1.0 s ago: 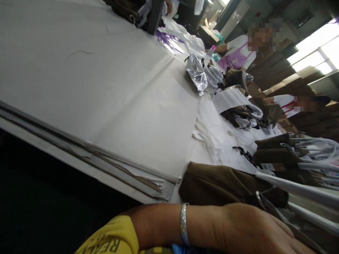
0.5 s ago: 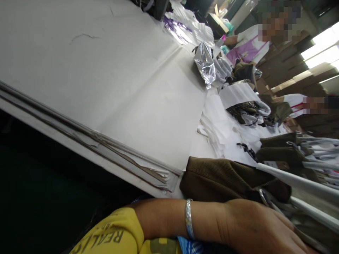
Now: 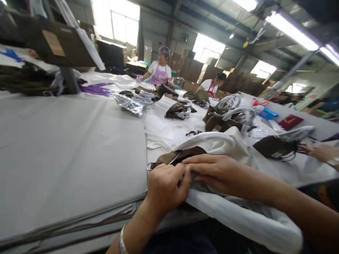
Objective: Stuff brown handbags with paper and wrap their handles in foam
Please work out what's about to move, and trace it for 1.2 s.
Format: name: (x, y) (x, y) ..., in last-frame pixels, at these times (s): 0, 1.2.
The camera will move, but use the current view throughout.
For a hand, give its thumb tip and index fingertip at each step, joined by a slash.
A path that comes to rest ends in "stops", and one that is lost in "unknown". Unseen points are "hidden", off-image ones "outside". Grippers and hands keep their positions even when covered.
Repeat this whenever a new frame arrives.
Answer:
brown handbag with foam-wrapped handles and charm: (196, 173) (225, 194)
left hand: (185, 169)/(182, 181) (225, 174)/(256, 164)
right hand: (200, 181)/(188, 173) (240, 184)/(239, 169)

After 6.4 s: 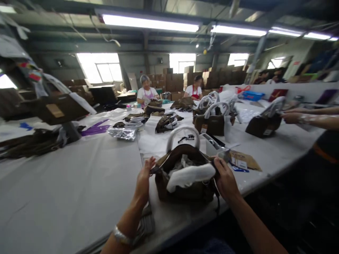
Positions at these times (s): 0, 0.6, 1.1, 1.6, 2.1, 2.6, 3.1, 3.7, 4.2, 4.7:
brown handbag with foam-wrapped handles and charm: (185, 180) (188, 176) (191, 179) (196, 181) (195, 180) (198, 183) (198, 185) (194, 182) (167, 173) (142, 166)
white serrated plastic strap: hidden hidden hidden hidden hidden hidden hidden hidden (189, 193) (184, 179)
left hand: (148, 160)/(156, 157) (222, 179)/(215, 166) (215, 165)/(218, 165) (168, 167)/(172, 166) (165, 171)/(166, 158) (189, 158)/(189, 153) (187, 168)/(186, 157) (180, 148)/(176, 166) unknown
right hand: (213, 158)/(211, 158) (224, 162)/(220, 162) (223, 160)/(218, 162) unknown

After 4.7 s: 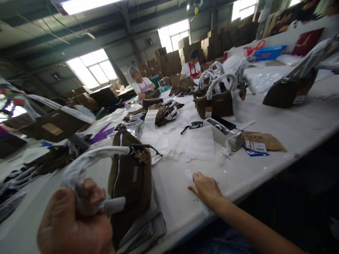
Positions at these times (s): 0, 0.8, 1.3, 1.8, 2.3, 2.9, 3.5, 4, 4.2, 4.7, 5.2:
brown handbag with foam-wrapped handles and charm: (131, 180) (194, 201) (195, 211) (199, 215) (201, 220) (195, 208) (184, 179) (175, 182) stops
white serrated plastic strap: (190, 176) (204, 182) (212, 186) (200, 165) (197, 171) (198, 165) (191, 178) (185, 190) (183, 194) stops
thin clear tag fastener loop: hidden hidden hidden hidden hidden hidden (233, 159) (220, 150) (219, 154) (218, 155) (224, 166)
left hand: (71, 186)/(75, 201) (181, 167)/(176, 149) (188, 158)/(186, 152) (191, 158)/(191, 148) (194, 167)/(195, 151) (170, 144)/(176, 133) (176, 143)/(173, 131) (174, 162)/(152, 143) (169, 184)/(147, 169) (202, 212)/(206, 199) (207, 188)/(197, 173)
right hand: (191, 186)/(194, 181) (203, 175)/(205, 188) (228, 188)/(219, 173) (205, 171)/(201, 177) (200, 172)/(195, 171) (217, 187)/(211, 181) (243, 167)/(235, 164) (220, 152)/(216, 147) (223, 159)/(216, 157) (223, 163)/(218, 160) (229, 172)/(222, 171)

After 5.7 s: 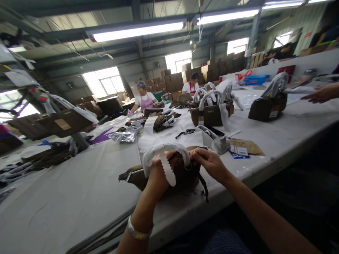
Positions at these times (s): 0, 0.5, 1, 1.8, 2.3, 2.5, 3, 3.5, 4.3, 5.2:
thin clear tag fastener loop: (190, 155) (188, 154) (190, 162) (194, 186) (219, 199) (214, 193) (202, 179) (195, 169) (190, 168) (202, 170)
left hand: (174, 159)/(178, 155) (180, 157)/(179, 147) (187, 152)/(183, 151) (180, 176)/(180, 176) (215, 216)/(221, 222) (200, 209)/(205, 214) (189, 186)/(190, 179) (182, 175)/(184, 169) (181, 174)/(183, 170) (189, 173)/(194, 171)
right hand: (193, 153)/(190, 160) (189, 155)/(184, 155) (192, 164)/(188, 160) (207, 200)/(200, 190) (225, 177)/(224, 176) (227, 183)/(232, 168) (215, 183)/(211, 181) (207, 170)/(203, 167) (201, 171)/(195, 167) (215, 172)/(213, 169)

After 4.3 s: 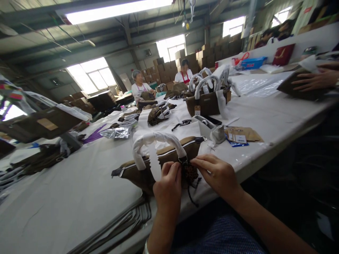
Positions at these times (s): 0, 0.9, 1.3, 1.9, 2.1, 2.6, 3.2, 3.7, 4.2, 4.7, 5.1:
thin clear tag fastener loop: (186, 162) (199, 165) (197, 170) (196, 170) (196, 171) (197, 168) hidden hidden hidden hidden hidden
white foam sheet: hidden hidden hidden hidden hidden hidden (182, 135) (182, 135) (182, 133) (233, 128) (229, 214)
left hand: (178, 169)/(180, 165) (186, 169)/(191, 167) (193, 173)/(193, 163) (193, 174)/(192, 162) (193, 175)/(194, 164) (191, 174)/(189, 164) (186, 178)/(182, 167) (184, 178)/(178, 172) (182, 174)/(178, 169) (181, 176)/(178, 169) (185, 180)/(182, 171)
right hand: (198, 164)/(192, 161) (214, 165)/(212, 162) (200, 170)/(199, 165) (200, 171)/(199, 170) (199, 171)/(197, 172) (201, 169)/(199, 162) (191, 179)/(190, 171) (190, 188)/(184, 176) (193, 138)/(193, 136) (238, 139)/(251, 127) (241, 202)/(231, 195)

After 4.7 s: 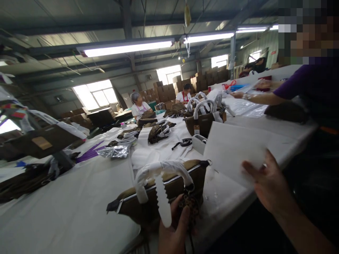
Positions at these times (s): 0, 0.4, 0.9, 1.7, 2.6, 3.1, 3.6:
white foam sheet: (236, 152) outside outside (207, 224) (213, 238) (197, 224) (195, 221)
left hand: (188, 206)/(183, 196) (193, 211)/(187, 199) (193, 212)/(183, 197) (199, 218)/(198, 220) (200, 214)/(197, 204) (197, 215)/(192, 199) (187, 216)/(181, 195)
right hand: (242, 162)/(252, 149) (259, 241)/(244, 230) (219, 223)/(209, 214) (198, 205)/(194, 201) (221, 191)/(205, 196) (199, 210)/(198, 201) (191, 201)/(203, 210)

